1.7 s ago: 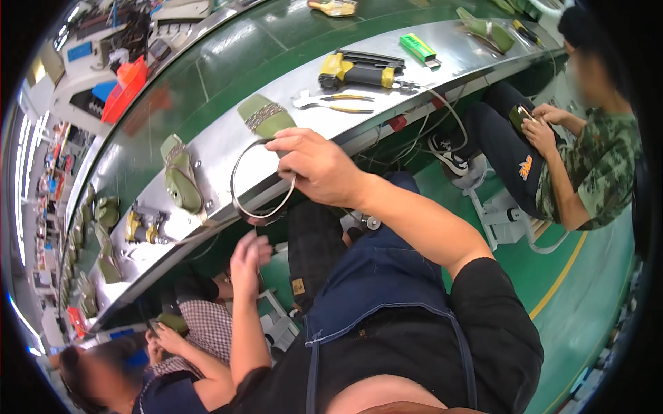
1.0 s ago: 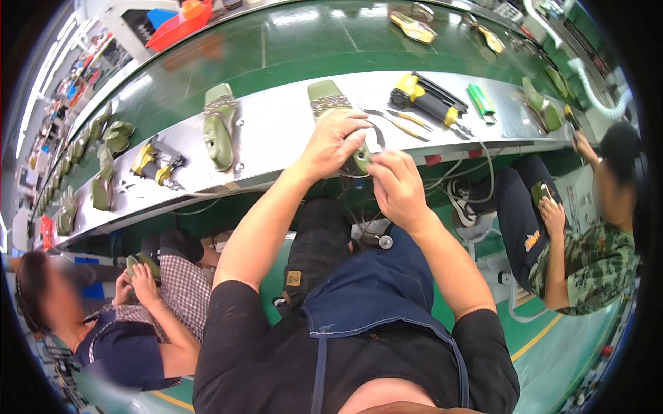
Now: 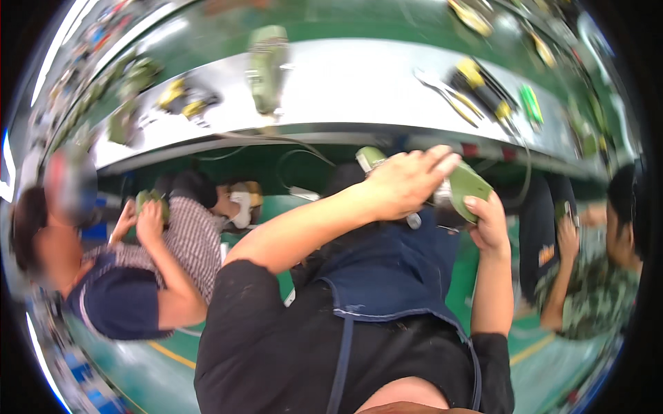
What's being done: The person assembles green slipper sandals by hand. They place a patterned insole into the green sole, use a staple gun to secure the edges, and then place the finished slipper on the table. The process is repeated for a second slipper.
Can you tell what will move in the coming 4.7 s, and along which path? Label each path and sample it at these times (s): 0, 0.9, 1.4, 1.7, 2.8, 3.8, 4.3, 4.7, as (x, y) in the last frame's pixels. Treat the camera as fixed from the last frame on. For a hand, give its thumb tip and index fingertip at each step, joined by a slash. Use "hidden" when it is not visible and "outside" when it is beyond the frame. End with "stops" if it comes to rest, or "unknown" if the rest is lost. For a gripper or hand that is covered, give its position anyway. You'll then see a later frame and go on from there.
thin metallic strap loop: hidden (421, 216) (424, 207) (425, 205) (415, 200) (428, 206) stops
green sandal with patterned band: (440, 181) (414, 248) (412, 244) (412, 243) (411, 242) (417, 242) stops
left hand: (421, 204)/(450, 155) (421, 249)/(417, 244) (418, 224)/(413, 209) (419, 211)/(416, 203) (406, 196)/(408, 189) (419, 210)/(425, 201) stops
right hand: (467, 198)/(452, 180) (426, 216)/(422, 219) (423, 217)/(424, 210) (432, 214)/(429, 206) (428, 196)/(426, 197) (434, 215)/(435, 208) stops

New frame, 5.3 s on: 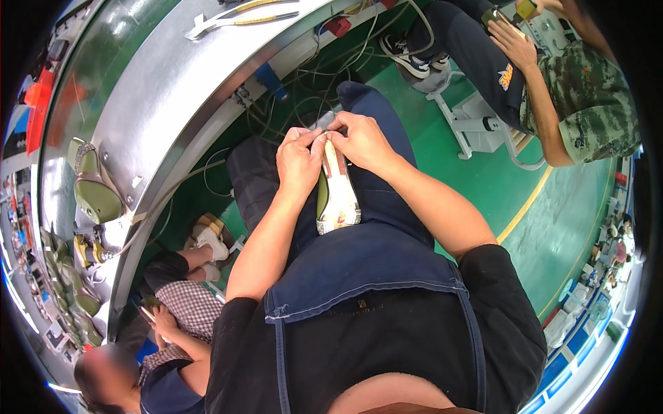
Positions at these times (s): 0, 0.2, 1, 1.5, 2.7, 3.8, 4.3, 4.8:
thin metallic strap loop: (324, 132) (325, 135) (328, 146) stops
yellow-handled pliers: (238, 18) (238, 18) (238, 18) (238, 18) (385, 168) (385, 180) stops
left hand: (322, 138)/(319, 130) (324, 144)/(319, 135) (346, 194)/(337, 177) stops
right hand: (331, 135)/(334, 131) (333, 138)/(337, 137) (328, 180)/(328, 183) (337, 181)/(346, 175) (397, 181)/(391, 169) (397, 189)/(394, 184) (399, 190)/(395, 184) (392, 191)/(391, 185)

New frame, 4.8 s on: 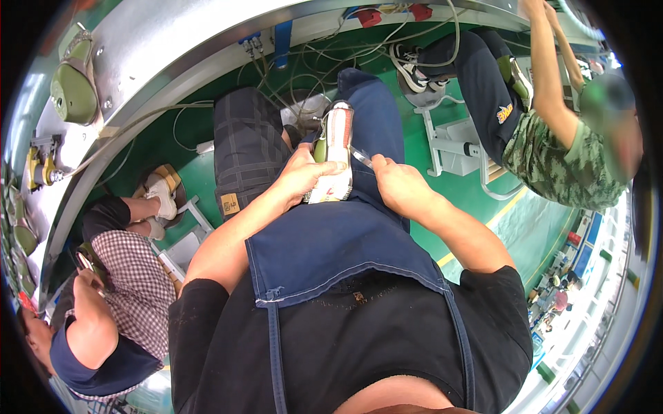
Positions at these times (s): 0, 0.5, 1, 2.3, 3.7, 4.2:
yellow-handled pliers: (375, 166) (380, 172) (377, 155) (364, 152) (361, 145) (362, 146)
left hand: (343, 165)/(331, 154) (348, 134)/(331, 155) (345, 140)/(330, 155) (346, 163)/(314, 130) stops
right hand: (384, 176)/(384, 171) (371, 175)/(378, 158) (384, 169)/(379, 149) (362, 162)/(355, 126) (379, 150)/(372, 145) (381, 150)/(372, 145)

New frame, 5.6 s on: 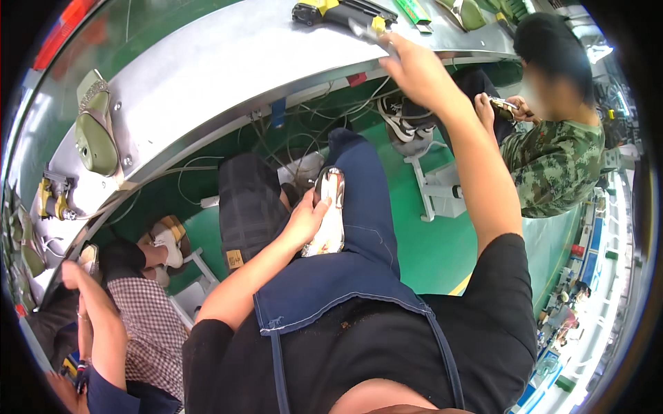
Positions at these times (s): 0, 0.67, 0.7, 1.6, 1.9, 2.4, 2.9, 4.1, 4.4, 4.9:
thin metallic strap loop: (329, 180) (329, 181) (330, 181) (330, 179) (327, 180) (325, 181) (326, 184) (333, 228) (341, 233) (340, 231)
green sandal with patterned band: (327, 212) (327, 215) (327, 215) (328, 214) (325, 216) (322, 211) (323, 214) (328, 190) stops
yellow-handled pliers: (378, 40) hidden hidden hidden hidden hidden hidden (296, 50) stops
yellow and black staple gun: (340, 13) (368, 62) (376, 79) (380, 199) (364, 203) (365, 96) hidden hidden hidden hidden
left hand: (327, 201)/(321, 197) (329, 202)/(320, 190) (330, 202)/(321, 190) (335, 204)/(323, 189) (339, 213)/(323, 191) (334, 216)/(317, 193) (336, 216)/(320, 196) (345, 212)/(311, 133) (339, 198)/(326, 138) (331, 213)/(317, 154)
right hand: (382, 75)/(382, 56) (371, 83)/(371, 66) (377, 101)/(376, 81) (392, 225)/(388, 209) (381, 226)/(375, 210) (372, 125)/(369, 101) (289, 23)/(297, 8) (354, 237)/(365, 211) (354, 250)/(369, 209) (345, 218)/(339, 168)

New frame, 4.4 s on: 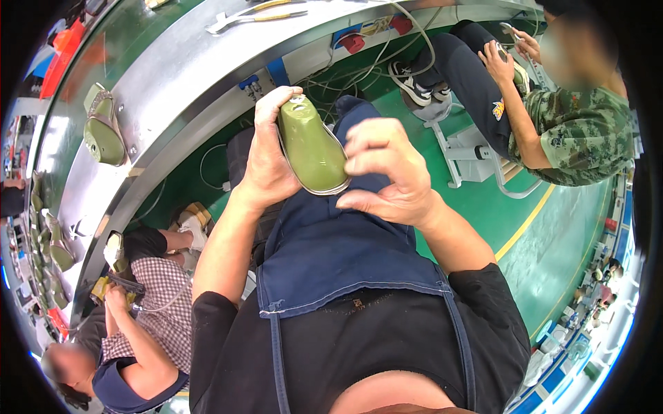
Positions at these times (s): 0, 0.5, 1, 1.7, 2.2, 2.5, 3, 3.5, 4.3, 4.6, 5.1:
green sandal with patterned band: (313, 147) (316, 149) (322, 159) (313, 173) (319, 174) (310, 175) (307, 175) (302, 174) (187, 108) (142, 76) (118, 85)
green sandal with patterned band: (103, 126) (103, 126) (103, 126) (103, 126) (103, 126) (103, 126) (103, 126) (103, 126) (103, 126) (103, 126) (93, 112)
left hand: (330, 156)/(292, 90) (330, 175)/(299, 112) (332, 185)/(306, 122) (328, 201)/(303, 150) (332, 200)/(309, 150) (319, 184)/(303, 137) (313, 169)/(297, 133) (322, 201)/(295, 149) (200, 128)/(165, 85) (141, 130)/(108, 133) (144, 88)/(115, 104)
right hand: (339, 207)/(344, 157) (327, 172)/(323, 123) (340, 183)/(326, 133) (317, 165)/(310, 168) (317, 159)/(315, 170) (323, 152)/(312, 153) (314, 167)/(313, 149) (324, 169)/(313, 153) (208, 124)/(204, 97) (152, 94)/(160, 58) (158, 103)/(144, 71)

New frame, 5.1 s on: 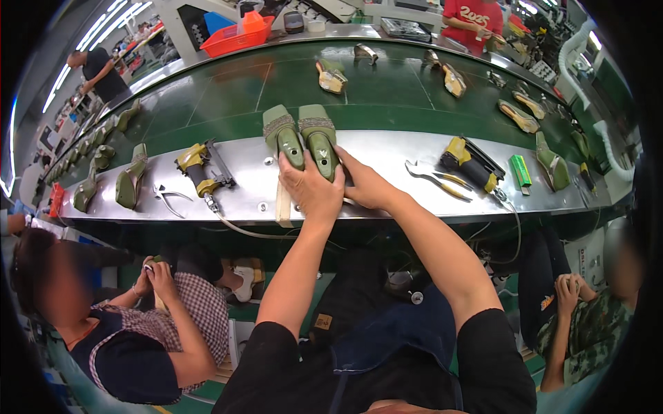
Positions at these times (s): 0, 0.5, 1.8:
green sandal with patterned band: (319, 138) (306, 111) (281, 95)
green sandal with patterned band: (284, 136) (278, 115) (292, 77)
left hand: (342, 166)/(307, 151) (310, 120)/(293, 115) (301, 118)/(280, 115)
right hand: (343, 187)/(345, 147) (375, 182)/(373, 166) (364, 176)/(365, 171)

